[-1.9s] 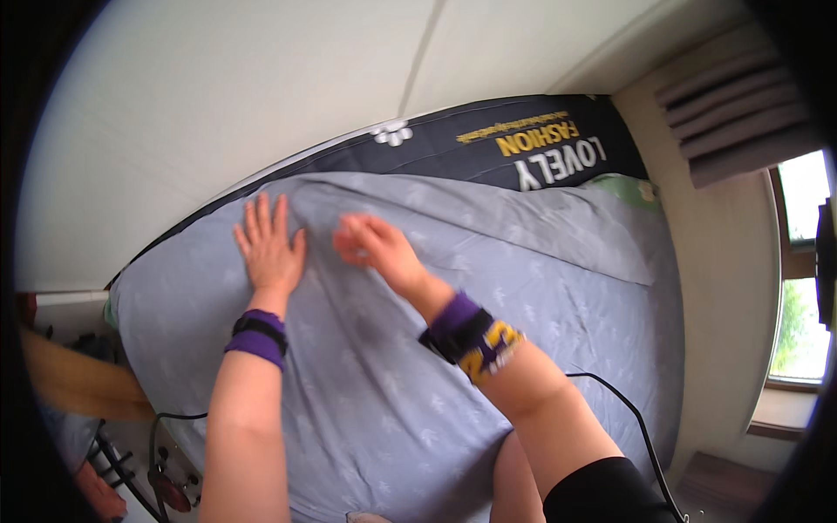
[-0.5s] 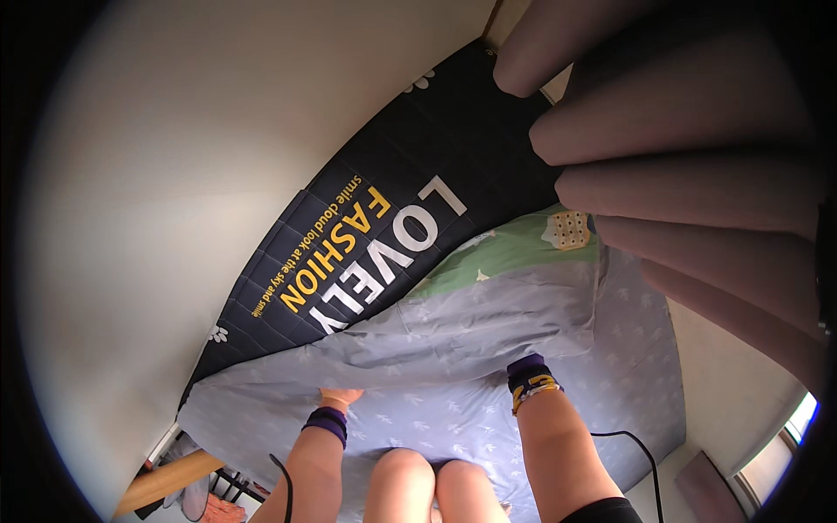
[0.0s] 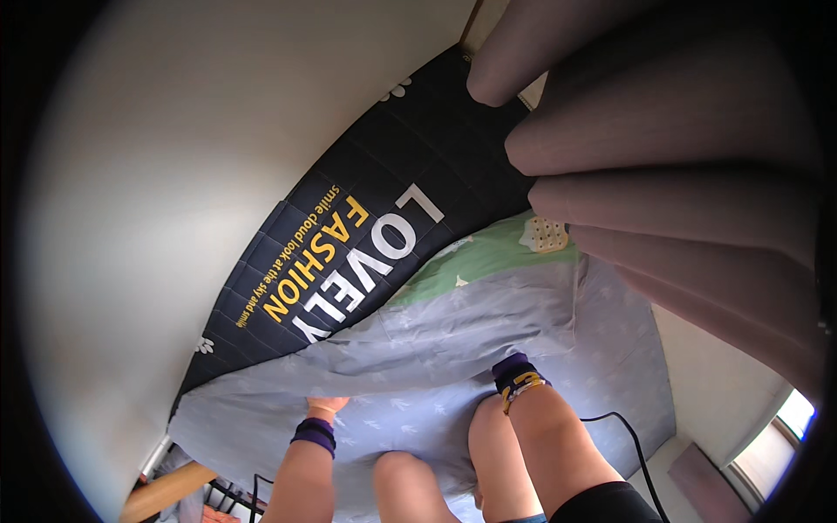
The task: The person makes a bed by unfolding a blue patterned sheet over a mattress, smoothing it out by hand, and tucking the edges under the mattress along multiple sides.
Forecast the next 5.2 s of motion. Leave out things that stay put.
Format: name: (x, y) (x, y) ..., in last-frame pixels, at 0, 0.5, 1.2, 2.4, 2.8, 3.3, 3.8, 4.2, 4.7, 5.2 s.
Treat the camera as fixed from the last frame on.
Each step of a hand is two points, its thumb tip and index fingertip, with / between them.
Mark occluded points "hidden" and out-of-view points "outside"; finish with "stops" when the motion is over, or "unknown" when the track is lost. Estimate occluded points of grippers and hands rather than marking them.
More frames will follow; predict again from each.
blue patterned bed sheet: (425, 418) (444, 409) (441, 413) (431, 349) (435, 361) (449, 354) (374, 393) (353, 397) stops
left hand: (348, 381)/(340, 371) (360, 367)/(344, 355) (333, 372)/(342, 362) (263, 243)/(276, 224) (413, 318)/(410, 293) (389, 279)/(374, 244) (296, 315)/(278, 297) (208, 333)/(208, 328) (216, 348)/(214, 344) (196, 335)/(195, 336)
right hand: (482, 329)/(481, 315) (513, 362)/(508, 351) (597, 305)/(587, 303) (491, 53)/(497, 34) (406, 202)/(392, 161) (516, 166)/(526, 129) (390, 256)/(371, 234) (293, 275)/(293, 271) (253, 263)/(247, 250) (240, 262)/(248, 255)

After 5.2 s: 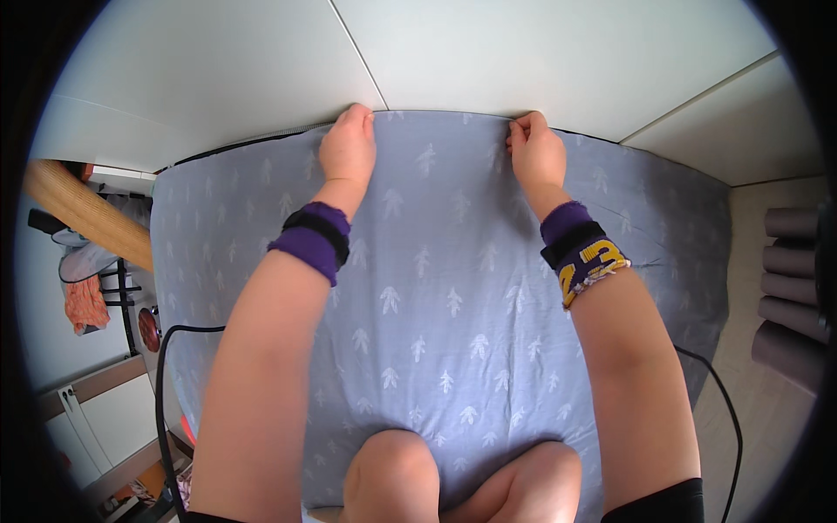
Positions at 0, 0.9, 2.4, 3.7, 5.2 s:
blue patterned bed sheet: (451, 340) (512, 336) (503, 330) (371, 338) (297, 311)
left hand: (370, 119)/(366, 119) (430, 183)/(452, 152) (354, 226)/(339, 189) (273, 148)/(271, 154) (280, 268)/(289, 234)
right hand: (512, 126)/(519, 131) (622, 211)/(641, 181) (603, 288)/(623, 247) (409, 294)/(400, 259) (347, 182)/(367, 148)

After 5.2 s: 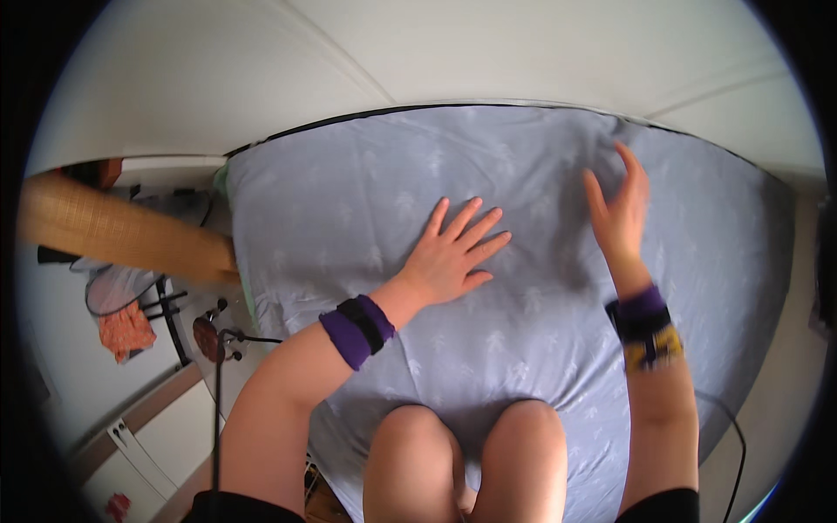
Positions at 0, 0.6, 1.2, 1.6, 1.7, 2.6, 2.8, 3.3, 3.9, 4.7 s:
blue patterned bed sheet: (530, 320) (486, 315) (527, 311) (553, 337) (543, 331) (460, 330) (414, 324) (394, 315) (384, 309) (468, 311)
left hand: (485, 269)/(507, 229) (371, 247)/(367, 207) (337, 196)/(321, 163) (341, 204)/(318, 171) (393, 326)/(397, 286) (320, 296)/(295, 272) (326, 301)/(300, 276) (335, 301)/(312, 276) (277, 200)/(254, 173) (268, 205)/(246, 184)
right hand: (589, 174)/(619, 144) (505, 247)/(514, 200) (641, 169)/(675, 170) (514, 259)/(545, 207) (622, 283)/(654, 259) (386, 245)/(380, 203) (301, 222)/(288, 186) (370, 261)/(366, 225) (375, 272)/(366, 236) (361, 286)/(359, 249)

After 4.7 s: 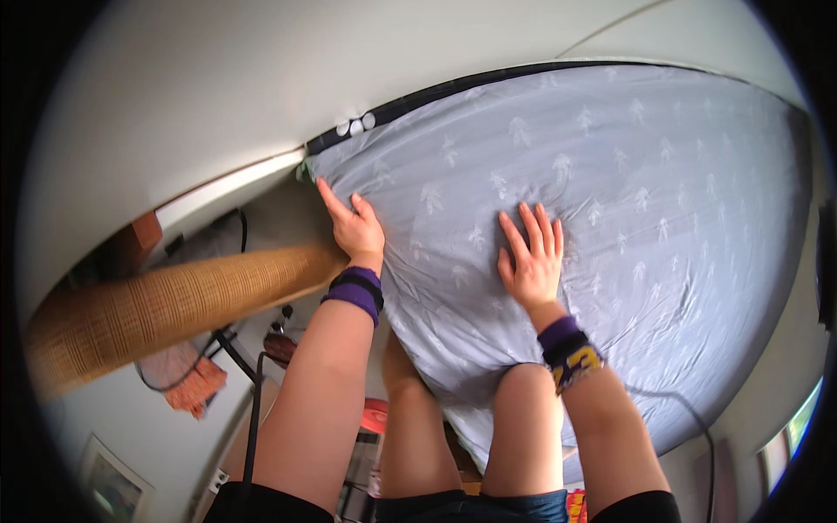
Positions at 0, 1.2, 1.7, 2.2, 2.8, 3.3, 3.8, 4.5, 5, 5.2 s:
blue patterned bed sheet: (615, 248) (586, 286) (588, 307) (608, 339) (598, 372) (599, 392) (606, 415) (586, 435) (593, 446) (594, 449)
left hand: (355, 195)/(317, 181) (316, 147)/(312, 144) (418, 179)/(431, 144) (442, 224)/(456, 187) (440, 338)/(470, 324) (427, 393)/(455, 387) (456, 441)/(471, 443) (460, 442)/(474, 442) (467, 449)/(476, 447) (471, 460)/(480, 459)
right hand: (508, 251)/(504, 214) (486, 294)/(501, 272) (396, 372)/(397, 350) (511, 315)/(550, 309) (490, 407)/(509, 412) (470, 452)/(471, 457) (481, 450)/(476, 448) (481, 458)/(477, 457) (497, 474)/(494, 472) (510, 477)/(509, 477)

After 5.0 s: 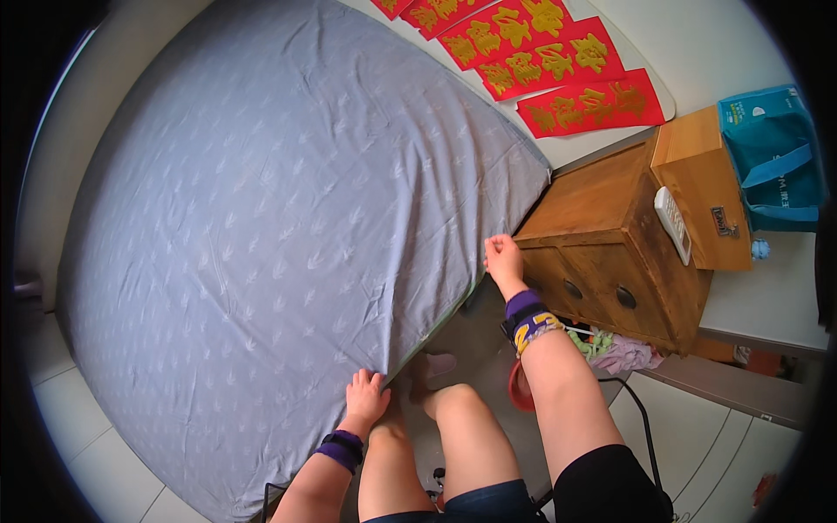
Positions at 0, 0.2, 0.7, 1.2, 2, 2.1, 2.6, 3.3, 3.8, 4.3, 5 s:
blue patterned bed sheet: (249, 222) (253, 209) (274, 207) (285, 212) (277, 218) (277, 210) (286, 213) (248, 269) (218, 320) (219, 339) (218, 367)
left hand: (386, 392)/(380, 378) (403, 376)/(400, 360) (422, 351)/(418, 335) (439, 344)/(436, 327) (457, 335)/(455, 332) (442, 329)/(443, 308) (435, 343)/(428, 308) (311, 423)/(281, 425) (319, 403)/(282, 395) (305, 437)/(278, 446) (329, 450)/(303, 430)
right hand: (482, 239)/(485, 243) (497, 184)/(501, 184) (529, 164)/(532, 165) (544, 157)/(549, 168) (549, 158)/(554, 165) (511, 135)/(524, 132) (411, 197)/(413, 165) (432, 277)/(425, 247) (355, 391)/(327, 364) (393, 353)/(357, 317) (374, 374)/(345, 339)

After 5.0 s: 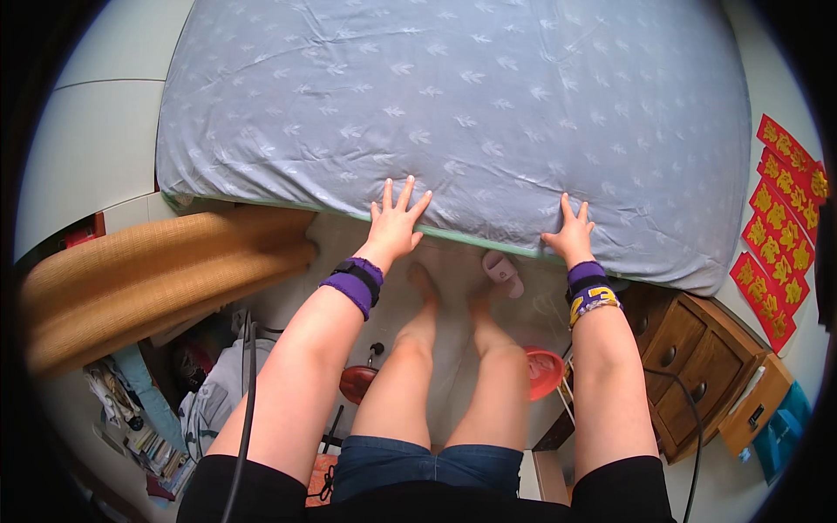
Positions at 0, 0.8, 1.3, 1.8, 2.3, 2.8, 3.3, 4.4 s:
blue patterned bed sheet: (451, 59) (476, 19) (532, 7) (530, 26) (487, 34) (361, 41) (327, 31) (279, 50)
left hand: (415, 236)/(429, 193) (418, 236)/(426, 195) (524, 229)/(515, 181) (528, 228)/(523, 181) (530, 213)/(534, 175) (289, 172)/(262, 153) (256, 201)/(241, 195) (174, 198)/(171, 201)
right hand: (544, 238)/(565, 194) (544, 238)/(560, 198) (512, 148)/(506, 107) (666, 169)/(684, 159) (596, 155)/(610, 125) (345, 164)/(350, 125) (353, 191)/(340, 154) (284, 223)/(270, 204)

